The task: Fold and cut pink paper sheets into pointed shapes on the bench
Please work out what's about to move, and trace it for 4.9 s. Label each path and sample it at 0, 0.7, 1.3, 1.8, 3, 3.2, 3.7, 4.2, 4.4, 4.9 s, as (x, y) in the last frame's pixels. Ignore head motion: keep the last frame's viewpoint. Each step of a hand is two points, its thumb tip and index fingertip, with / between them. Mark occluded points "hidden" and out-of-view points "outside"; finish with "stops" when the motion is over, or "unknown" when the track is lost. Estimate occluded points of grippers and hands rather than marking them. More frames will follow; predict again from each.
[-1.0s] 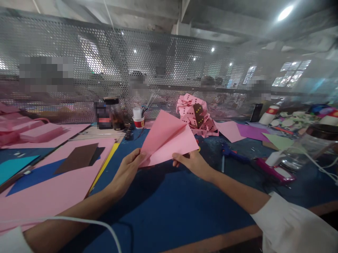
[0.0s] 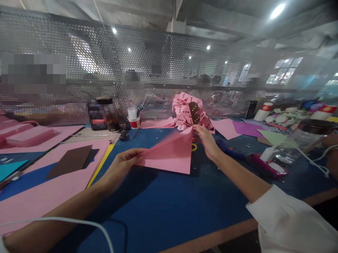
creased pink paper sheet: (172, 153) (166, 183) (168, 183) (168, 183) (169, 183) (169, 182) stops
left hand: (146, 157)/(149, 152) (147, 169)/(151, 168) (161, 162)/(165, 162) (160, 163)/(165, 162) (162, 164)/(166, 166) stops
right hand: (197, 125)/(192, 126) (170, 162)/(169, 164) (169, 162)/(168, 160) (172, 162)/(168, 160) (180, 159)/(175, 157) (182, 159)/(177, 157) (183, 158)/(178, 155) (189, 157)/(184, 153) (191, 156)/(186, 152) (195, 155)/(191, 153)

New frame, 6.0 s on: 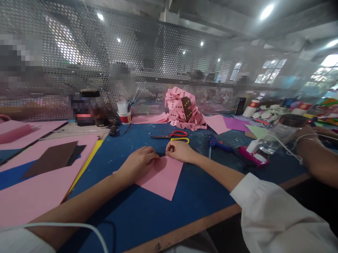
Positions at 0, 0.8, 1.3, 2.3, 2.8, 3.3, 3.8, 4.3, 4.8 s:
left hand: (155, 158)/(159, 160) (150, 159)/(160, 159) (148, 161)/(157, 161) (136, 165)/(144, 165) (133, 165)/(143, 165) (125, 168)/(134, 168) (113, 172)/(123, 171) (107, 174)/(119, 173) (104, 174)/(115, 175)

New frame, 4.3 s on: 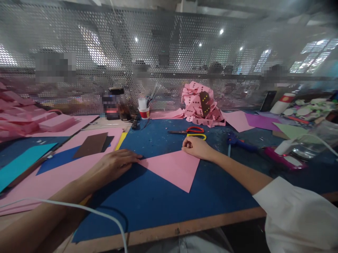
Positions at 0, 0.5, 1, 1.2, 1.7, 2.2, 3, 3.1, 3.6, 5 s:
creased pink paper sheet: (175, 168) (175, 168) (174, 167) (174, 167) (175, 161) (172, 151) (163, 151) (164, 152) (164, 136) (168, 143)
left hand: (132, 161)/(141, 162) (129, 161)/(137, 163) (136, 160)/(140, 159) (143, 164)/(146, 158) (146, 149)/(146, 145) (157, 138)/(155, 144) (158, 138)/(155, 142) (158, 138)/(155, 142) (152, 118)/(151, 118) (159, 91)/(160, 94)
right hand: (184, 149)/(185, 148) (184, 149)/(185, 148) (189, 149)/(185, 148) (186, 150)/(185, 149) (185, 146)/(187, 145) (186, 137)/(186, 133) (161, 152)/(160, 138) (164, 147)/(161, 140) (179, 118)/(179, 122) (157, 79)/(158, 84)

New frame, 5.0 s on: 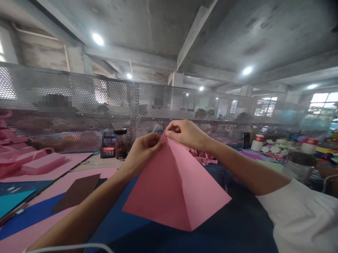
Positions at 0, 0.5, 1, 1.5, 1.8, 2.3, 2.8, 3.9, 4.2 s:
creased pink paper sheet: (176, 186) (169, 202) (168, 209) (166, 211) (167, 211) (162, 216) (168, 217) stops
left hand: (170, 143)/(168, 142) (165, 151)/(164, 153) (166, 166)/(164, 169) (165, 171)/(164, 174) (164, 171)/(164, 175) (162, 176)/(164, 179) stops
right hand: (168, 133)/(167, 135) (166, 145)/(166, 148) (166, 164)/(165, 167) (165, 170)/(165, 171) (166, 170)/(165, 172) (167, 174)/(166, 174) stops

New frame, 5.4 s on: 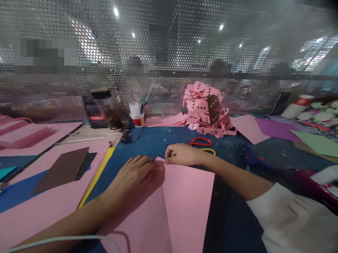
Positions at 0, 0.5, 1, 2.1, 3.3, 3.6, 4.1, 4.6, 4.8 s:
creased pink paper sheet: (166, 209) (166, 207) (166, 203) (165, 204) (165, 206) stops
right hand: (168, 162)/(168, 161) (176, 165)/(177, 164) (178, 165)/(176, 164) (170, 160)/(168, 158) (164, 157)/(162, 153) stops

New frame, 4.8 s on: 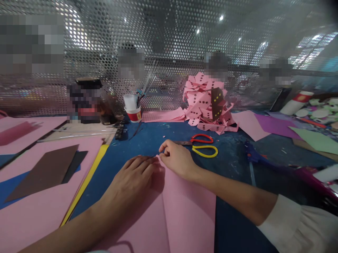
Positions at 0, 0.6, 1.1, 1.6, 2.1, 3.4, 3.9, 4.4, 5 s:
creased pink paper sheet: (165, 209) (165, 209) (166, 208) (163, 205) (168, 198) hidden (155, 162) (159, 164) (172, 165)
scissors with red and yellow handles: (195, 145) (195, 145) (195, 145) (195, 145) (195, 145) (206, 133) (208, 166) (198, 165) (193, 175)
left hand: (156, 171)/(159, 171) (157, 170)/(161, 170) (156, 170)/(158, 173) (152, 158)/(150, 154) (153, 163)/(150, 150) unknown
right hand: (164, 155)/(161, 151) (162, 155)/(161, 151) (163, 157)/(162, 157) (162, 150)/(160, 149) (172, 136)/(169, 137) (202, 136)/(205, 134) (199, 178)/(204, 175) (190, 180)/(195, 167) (189, 189)/(187, 180)

